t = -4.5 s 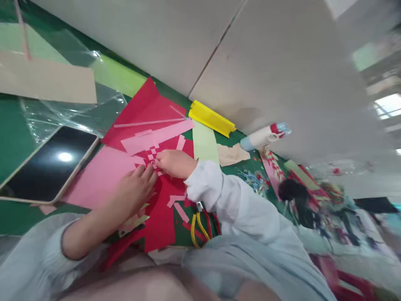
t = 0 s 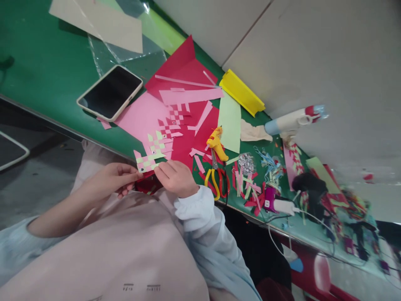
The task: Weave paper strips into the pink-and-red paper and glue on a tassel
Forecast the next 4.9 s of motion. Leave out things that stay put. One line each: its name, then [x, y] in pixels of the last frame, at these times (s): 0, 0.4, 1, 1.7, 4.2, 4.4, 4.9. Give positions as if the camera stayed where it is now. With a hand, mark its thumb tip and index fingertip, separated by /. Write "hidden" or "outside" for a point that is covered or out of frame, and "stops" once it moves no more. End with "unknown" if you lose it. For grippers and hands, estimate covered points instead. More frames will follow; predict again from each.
woven pink, red and green paper chain: [163, 139] [161, 137] [159, 140] [160, 138] [172, 117] [171, 114] [168, 115]
right hand: [158, 169]/[158, 173] [158, 170]/[157, 173] [157, 171]/[155, 171] [157, 171]/[156, 171] [211, 121]/[214, 118] [209, 127]/[210, 127] [190, 155]/[187, 153]

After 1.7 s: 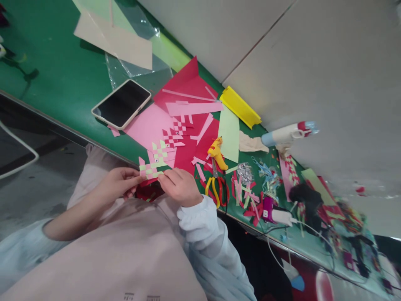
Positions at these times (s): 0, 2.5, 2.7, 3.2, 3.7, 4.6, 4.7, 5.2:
woven pink, red and green paper chain: [166, 146] [174, 129] [172, 128] [171, 128] [175, 131] stops
right hand: [161, 178]/[160, 177] [214, 132]/[216, 130] [213, 138]/[213, 138] [194, 163]/[191, 161] [175, 168]/[173, 164] [185, 155]/[180, 151] [185, 156]/[179, 148] [181, 158]/[176, 145]

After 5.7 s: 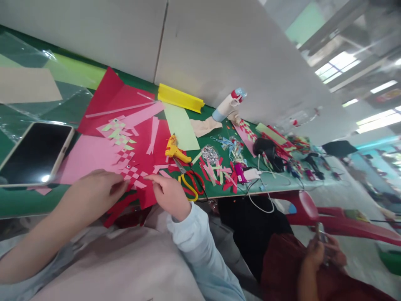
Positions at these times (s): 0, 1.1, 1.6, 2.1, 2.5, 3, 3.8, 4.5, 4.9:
woven pink, red and green paper chain: [125, 152] [124, 173] stops
light blue tassel with loop: hidden hidden hidden [217, 130] [214, 136] [145, 225] [144, 205] [143, 220] [151, 233]
left hand: [127, 182]/[117, 193] [182, 178]/[172, 180] [176, 171]/[166, 187] [174, 174]/[165, 185] [180, 188]/[169, 189] [144, 226]/[139, 229] [124, 194]/[121, 189] [122, 215]/[122, 211] [128, 209]/[131, 200]
right hand: [155, 184]/[142, 178] [229, 157]/[225, 159] [217, 138]/[218, 135] [216, 133]/[217, 130] [215, 135]/[213, 135] [148, 225]/[148, 225] [139, 201]/[141, 205] [139, 219]/[139, 222] [143, 223]/[143, 227]

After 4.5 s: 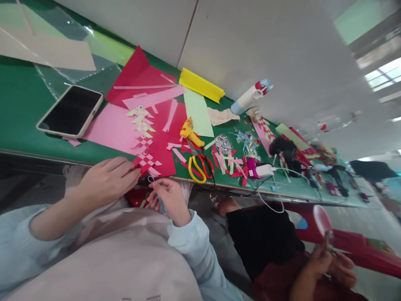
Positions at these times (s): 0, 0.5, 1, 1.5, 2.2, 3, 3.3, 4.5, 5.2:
light blue tassel with loop: [154, 185] [159, 197] [165, 179] [168, 172] [173, 180] [176, 155] [173, 142] [178, 152] [178, 152]
left hand: [136, 177]/[137, 174] [141, 174]/[145, 167] [144, 165]/[143, 166] [142, 161]/[144, 163] [143, 172]/[143, 168] [143, 171]/[145, 168] [140, 172]/[143, 169] [128, 107]/[131, 109] unknown
right hand: [151, 183]/[150, 187] [154, 186]/[153, 192] [164, 178]/[163, 183] [167, 169]/[165, 175] [177, 159]/[176, 164] [177, 155]/[175, 158] [174, 143]/[172, 146] [144, 176]/[147, 169] [149, 171]/[148, 170]

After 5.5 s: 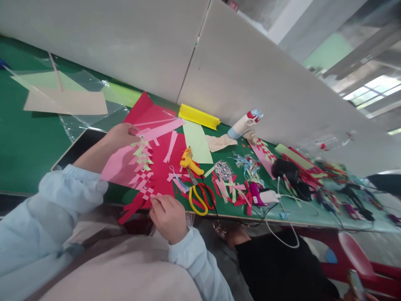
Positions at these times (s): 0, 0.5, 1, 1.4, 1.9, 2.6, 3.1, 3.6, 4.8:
woven pink, red and green paper chain: [143, 170] [137, 168] [144, 177] [153, 178] [155, 173] stops
yellow hot glue gun: [188, 161] [188, 161] [188, 161] [188, 161] [188, 161] [188, 161] [188, 160] [187, 159] [207, 158]
left hand: [141, 139]/[138, 134] [136, 128]/[133, 112] unknown
right hand: [153, 205]/[150, 200] [152, 205]/[148, 203] [142, 208]/[139, 212] [151, 213]/[146, 219] [167, 210]/[163, 216] [174, 197]/[172, 199] [194, 168]/[197, 165] [189, 166]/[193, 162] [209, 166]/[203, 165]

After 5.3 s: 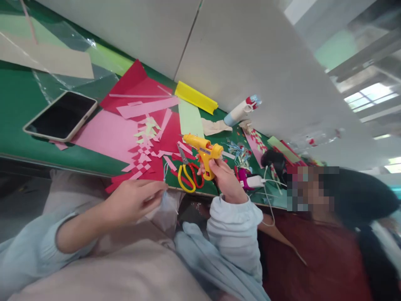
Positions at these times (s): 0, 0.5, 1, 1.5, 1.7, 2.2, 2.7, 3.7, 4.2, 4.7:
light blue tassel with loop: [165, 189] [128, 194] [122, 190] [126, 185] [129, 186] [131, 186] [123, 201] [139, 191] [145, 190] [144, 188]
yellow hot glue gun: [187, 152] [170, 176] [154, 169] [163, 167] [165, 175] [161, 172] [159, 171] [170, 164] [168, 165] [173, 163]
left hand: [159, 190]/[165, 188] [123, 202]/[127, 202] [119, 191]/[120, 188] [129, 183]/[123, 188] [131, 187]/[126, 191] [128, 189]/[128, 191] [131, 201]/[133, 200] [146, 191]/[145, 200] [145, 192]/[147, 189] [144, 187]/[145, 191]

